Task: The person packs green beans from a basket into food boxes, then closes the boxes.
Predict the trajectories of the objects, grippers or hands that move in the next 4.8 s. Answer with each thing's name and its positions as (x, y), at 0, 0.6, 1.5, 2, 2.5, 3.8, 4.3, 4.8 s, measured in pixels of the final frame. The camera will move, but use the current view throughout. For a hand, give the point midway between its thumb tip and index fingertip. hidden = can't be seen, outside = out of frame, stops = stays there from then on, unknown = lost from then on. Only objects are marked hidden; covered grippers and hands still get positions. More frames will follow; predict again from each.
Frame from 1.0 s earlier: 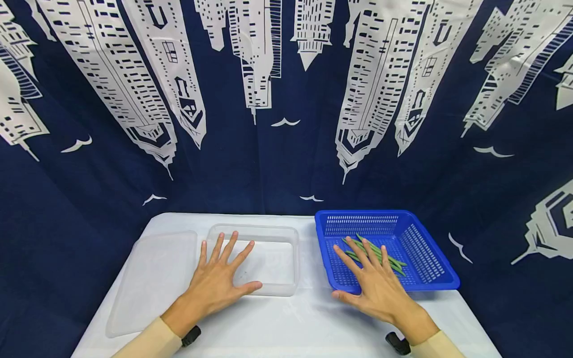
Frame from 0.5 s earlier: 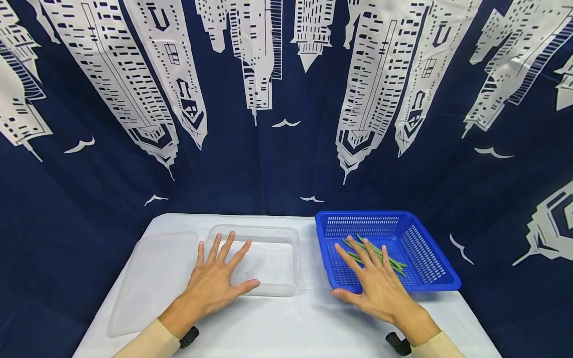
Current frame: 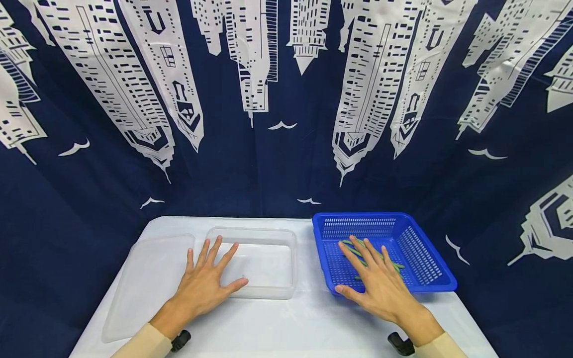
green bean: hidden hidden hidden hidden hidden (375, 254) (370, 246) (349, 237)
left hand: (248, 261) (231, 249) (228, 253) stops
right hand: (343, 265) (351, 257) (363, 240) (361, 251) (363, 250) (369, 241) (362, 231) (342, 226)

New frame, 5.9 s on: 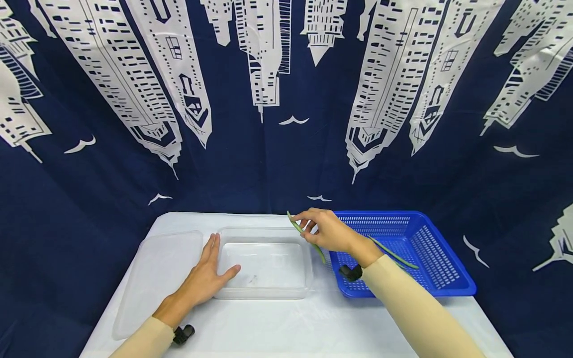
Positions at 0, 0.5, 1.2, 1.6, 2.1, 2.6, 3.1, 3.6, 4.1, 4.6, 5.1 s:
green bean: (308, 237) (287, 238) (267, 244) (263, 246) (263, 246) (270, 250) stops
right hand: (304, 228) (283, 232) (264, 241) (261, 245) (262, 246) (265, 244) (273, 237) (292, 233) (316, 229) (336, 230) (361, 235)

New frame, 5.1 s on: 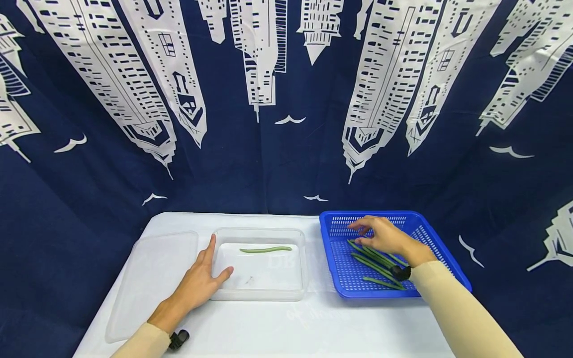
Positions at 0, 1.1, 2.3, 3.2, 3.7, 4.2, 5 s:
green bean: hidden (389, 253) (385, 244) (363, 234) (345, 233) (331, 230) (292, 232)
right hand: (357, 235) (382, 247) (379, 236) (359, 227) (342, 228) (329, 228) (291, 231)

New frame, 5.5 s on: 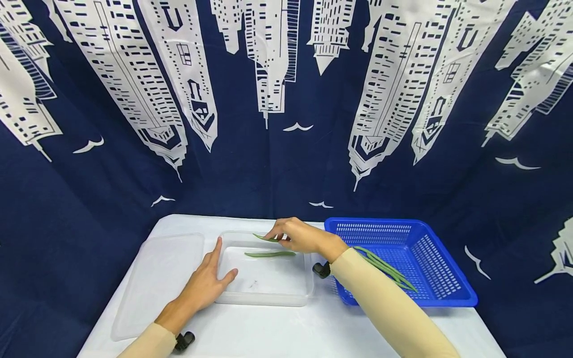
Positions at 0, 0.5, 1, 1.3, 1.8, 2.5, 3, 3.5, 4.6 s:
green bean: (279, 242) (272, 243) (270, 243) (269, 244) (270, 245) (268, 249) stops
right hand: (278, 241) (273, 243) (270, 243) (269, 244) (271, 243) (272, 243) (278, 245) (292, 246) (351, 243)

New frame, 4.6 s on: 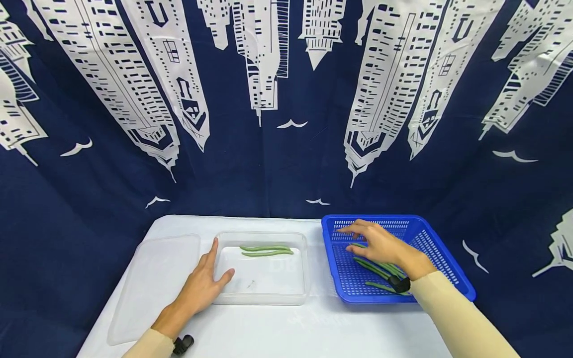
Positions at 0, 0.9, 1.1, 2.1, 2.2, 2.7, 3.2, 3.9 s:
green bean: hidden (379, 269) (379, 269) (377, 267) (376, 265) (372, 259) (368, 256) (359, 251)
right hand: (348, 241) (367, 260) (368, 265) (369, 261) (367, 260) (361, 252) (355, 246) (348, 241)

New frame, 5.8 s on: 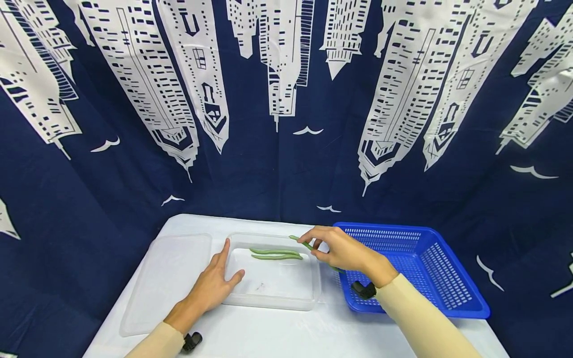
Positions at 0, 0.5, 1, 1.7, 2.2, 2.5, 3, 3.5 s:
green bean: (317, 253) (302, 253) (290, 255) (277, 259) (272, 259) (271, 263) (271, 274) (271, 274)
right hand: (312, 247) (299, 251) (285, 253) (273, 256) (270, 261) (270, 260) (271, 258) (278, 256)

